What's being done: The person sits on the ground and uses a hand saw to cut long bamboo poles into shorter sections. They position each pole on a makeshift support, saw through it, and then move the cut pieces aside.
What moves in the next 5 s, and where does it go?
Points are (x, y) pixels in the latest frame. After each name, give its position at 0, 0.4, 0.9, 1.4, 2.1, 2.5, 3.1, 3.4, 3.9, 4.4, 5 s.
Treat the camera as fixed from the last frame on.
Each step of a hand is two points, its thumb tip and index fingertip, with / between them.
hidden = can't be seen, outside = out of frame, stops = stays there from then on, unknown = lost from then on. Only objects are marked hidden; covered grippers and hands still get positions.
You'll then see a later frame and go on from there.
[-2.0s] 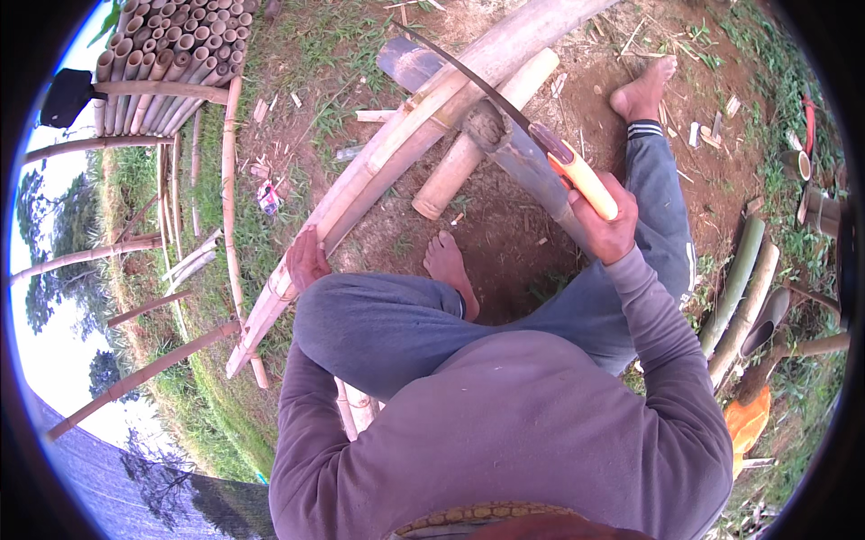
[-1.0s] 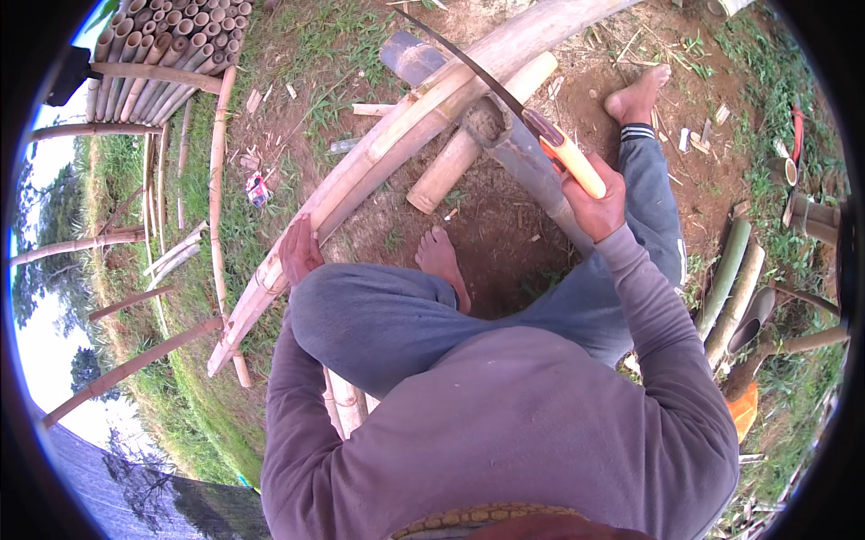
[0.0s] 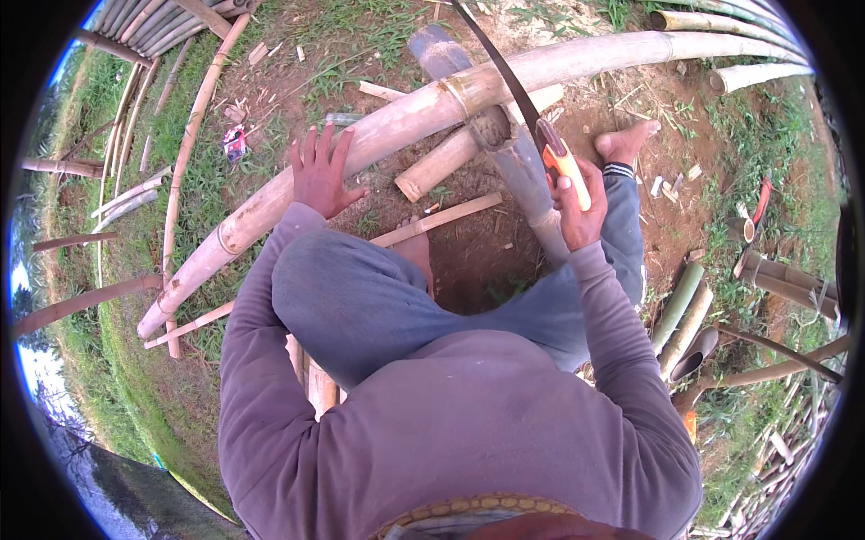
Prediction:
hand saw with orange handle: (535, 124) (525, 124) (496, 153) (504, 189) (518, 232) (496, 172) (510, 202) (475, 105) (497, 143) stops
long thick bamboo pole: (439, 104) (441, 104) (417, 126) (420, 123) (417, 127) (417, 124) (418, 126) (426, 121) (425, 119) (420, 125) (438, 114)
left hand: (358, 188)/(349, 133) (352, 176)/(348, 123) (324, 206)/(316, 154) (322, 207)/(312, 155) (323, 207)/(313, 159) (321, 203)/(314, 152) (322, 205)/(316, 156) (326, 199)/(320, 149) (324, 200)/(318, 150) (339, 185)/(336, 121) (428, 151)/(413, 102)
right hand: (561, 176)/(567, 161) (542, 177)/(552, 157) (519, 204)/(526, 179) (532, 252)/(543, 224) (540, 290)/(555, 256) (530, 236)/(539, 210) (541, 264)/(548, 238) (510, 151)/(515, 135) (529, 212)/(538, 189) (513, 199)/(529, 182) (535, 218)/(544, 193)

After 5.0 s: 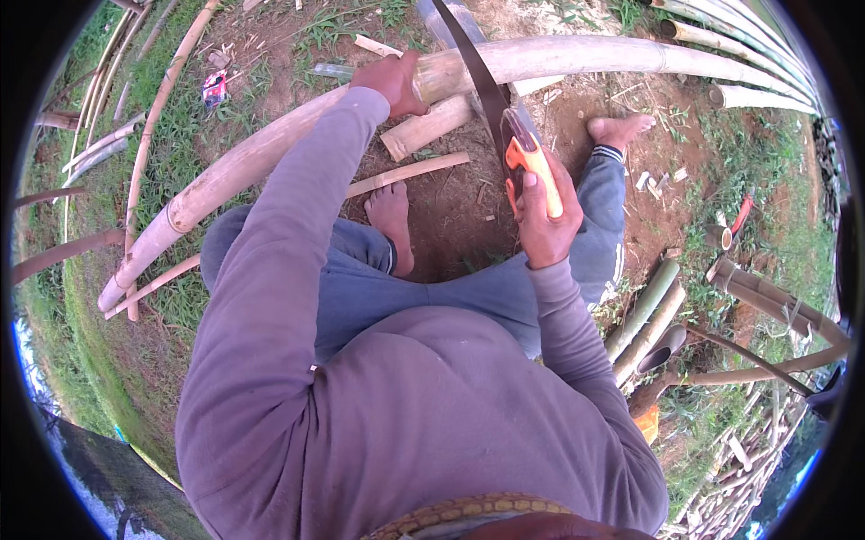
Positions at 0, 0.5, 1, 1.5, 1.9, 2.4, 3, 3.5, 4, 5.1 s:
hand saw with orange handle: (499, 111) (490, 89) (494, 100) (493, 94) (489, 85) (492, 102) (494, 94) (512, 135) (498, 107) (486, 94)
right hand: (532, 187)/(542, 164) (535, 157)/(542, 134) (530, 170)/(539, 147) (527, 158)/(541, 140) (519, 152)/(530, 144) (523, 170)/(527, 175) (525, 169)/(533, 165) (537, 194)/(542, 193) (525, 171)/(531, 166) (513, 157)/(518, 158)

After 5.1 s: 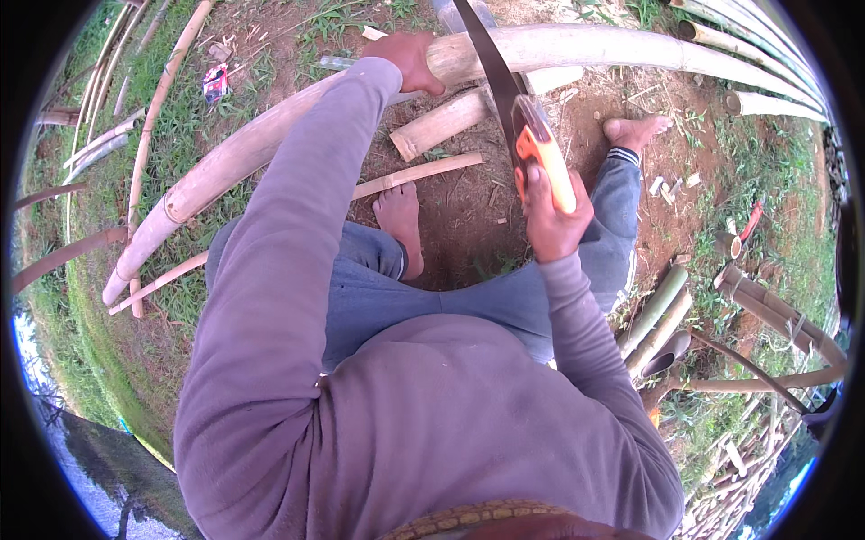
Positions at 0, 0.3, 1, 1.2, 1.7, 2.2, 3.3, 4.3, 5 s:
hand saw with orange handle: (510, 99) (506, 64) (517, 100) (514, 108) (496, 62) (500, 79) (506, 108) (500, 90) (506, 94)
left hand: (438, 94)/(428, 53) (442, 88)/(430, 47) (430, 72)/(419, 26) (434, 77)/(419, 36) (432, 77)/(419, 36) (433, 80)/(422, 38) (431, 85)/(421, 45) (429, 72)/(417, 33) (435, 81)/(423, 41)
right hand: (535, 168)/(539, 168) (520, 130)/(525, 135) (544, 178)/(554, 164) (548, 199)/(562, 174) (529, 132)/(541, 113) (531, 150)/(543, 128) (533, 190)/(547, 164) (519, 158)/(537, 132) (536, 160)/(546, 136)

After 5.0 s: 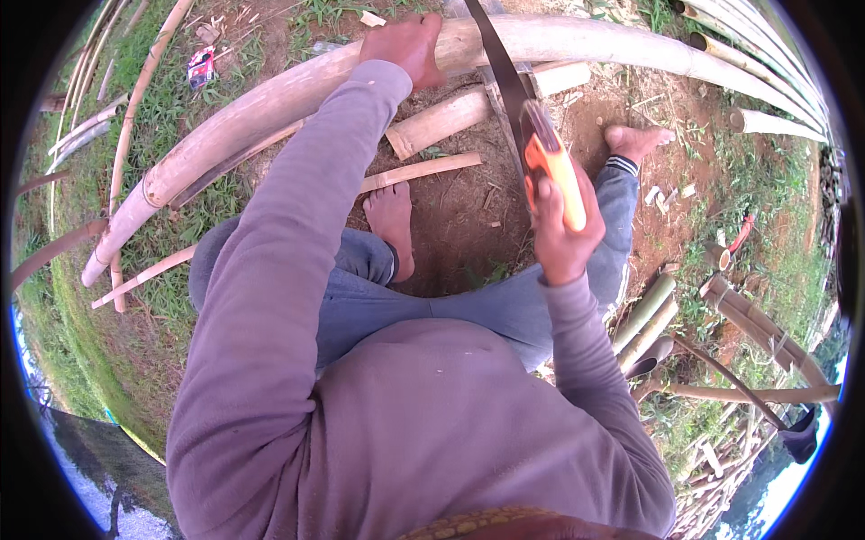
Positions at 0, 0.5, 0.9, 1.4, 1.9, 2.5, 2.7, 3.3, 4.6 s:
hand saw with orange handle: (518, 104) (509, 75) (532, 160) (532, 170) (507, 73) (510, 56) (521, 124) (534, 185) (517, 128)
long thick bamboo pole: (451, 45) (456, 48) (452, 48) (455, 49) (442, 60) (442, 59) (433, 57) stops
left hand: (435, 77)/(426, 33) (440, 79)/(433, 37) (433, 76)/(427, 29) (436, 76)/(433, 30) (423, 96)/(398, 44) (425, 96)/(408, 42) (413, 94)/(395, 42) stops
right hand: (544, 179)/(556, 153) (538, 140)/(551, 120) (555, 242)/(570, 212) (555, 251)/(569, 221) (514, 135)/(527, 117) (530, 111)/(549, 94) (546, 202)/(554, 204) (556, 271)/(556, 269) (536, 197)/(542, 194)

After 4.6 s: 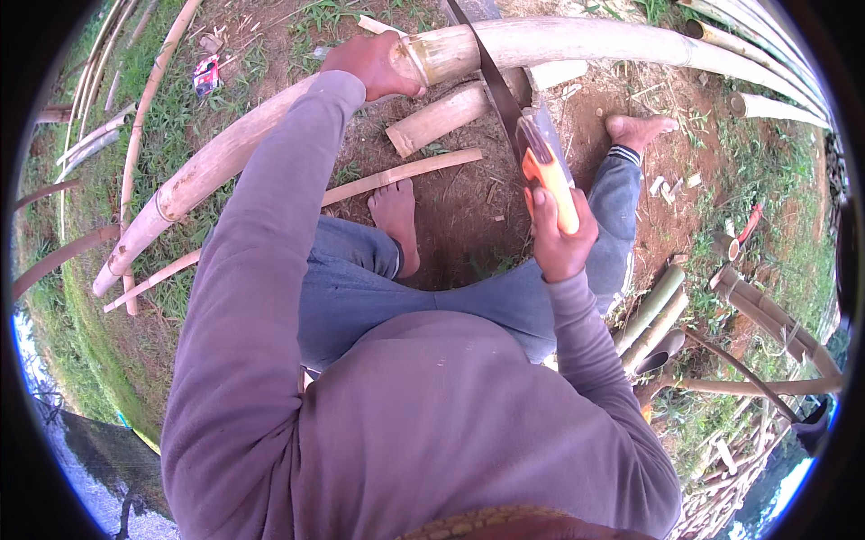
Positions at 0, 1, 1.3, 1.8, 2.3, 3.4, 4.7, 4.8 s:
hand saw with orange handle: (514, 119) (517, 140) (498, 53) (499, 67) (498, 70) (512, 139) (507, 86) (497, 63)
left hand: (415, 91)/(393, 40) (418, 95)/(393, 46) (429, 94)/(404, 47) (423, 93)/(402, 43) (424, 95)/(401, 46) (417, 97)/(396, 44) (402, 102)/(399, 50) (399, 102)/(393, 51)
right hand: (535, 186)/(541, 183) (535, 211)/(539, 212) (505, 111)/(512, 114) (503, 125)/(511, 125) (503, 122)/(510, 129) (525, 204)/(527, 200) (534, 137)/(540, 119) (518, 102)/(525, 87)

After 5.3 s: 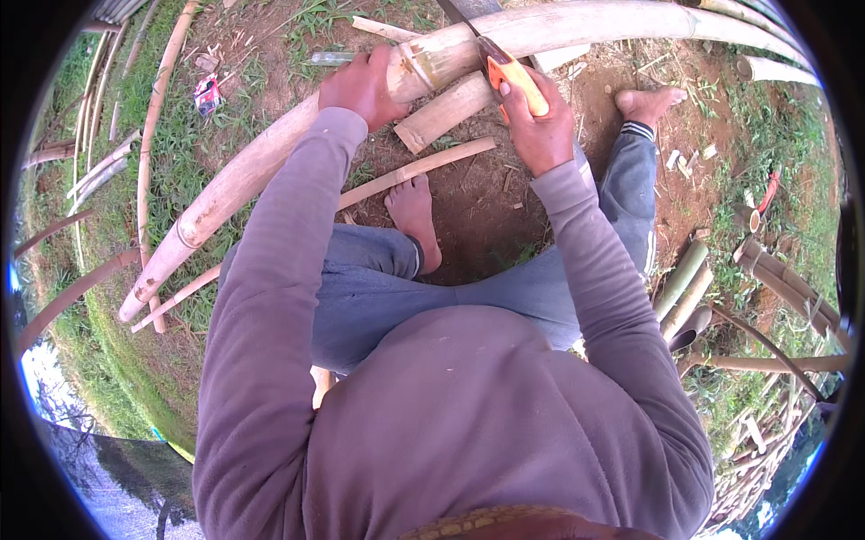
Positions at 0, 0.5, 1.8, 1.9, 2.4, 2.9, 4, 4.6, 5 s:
hand saw with orange handle: (485, 46) (487, 58) (492, 75) (496, 78) (494, 78) (483, 70) (485, 40) (521, 128) (487, 61)
long thick bamboo pole: (426, 62) (424, 74) (423, 65) (417, 59) (406, 64) (394, 49) (438, 33) (429, 31) (443, 47)
left hand: (400, 109)/(385, 55) (402, 117)/(388, 60) (400, 108)/(381, 58) (396, 103)/(378, 54) (391, 105)/(371, 55) (377, 89)/(358, 41) (441, 63)/(418, 21) (430, 69)/(411, 25) (442, 82)/(423, 33)
right hand: (501, 87)/(513, 79) (507, 112)/(521, 112) (507, 134)/(513, 132) (516, 140)/(522, 140) (507, 142)/(520, 140) (498, 133)/(509, 131) (507, 94)/(521, 72) (541, 200)/(556, 195) (497, 109)/(511, 111)

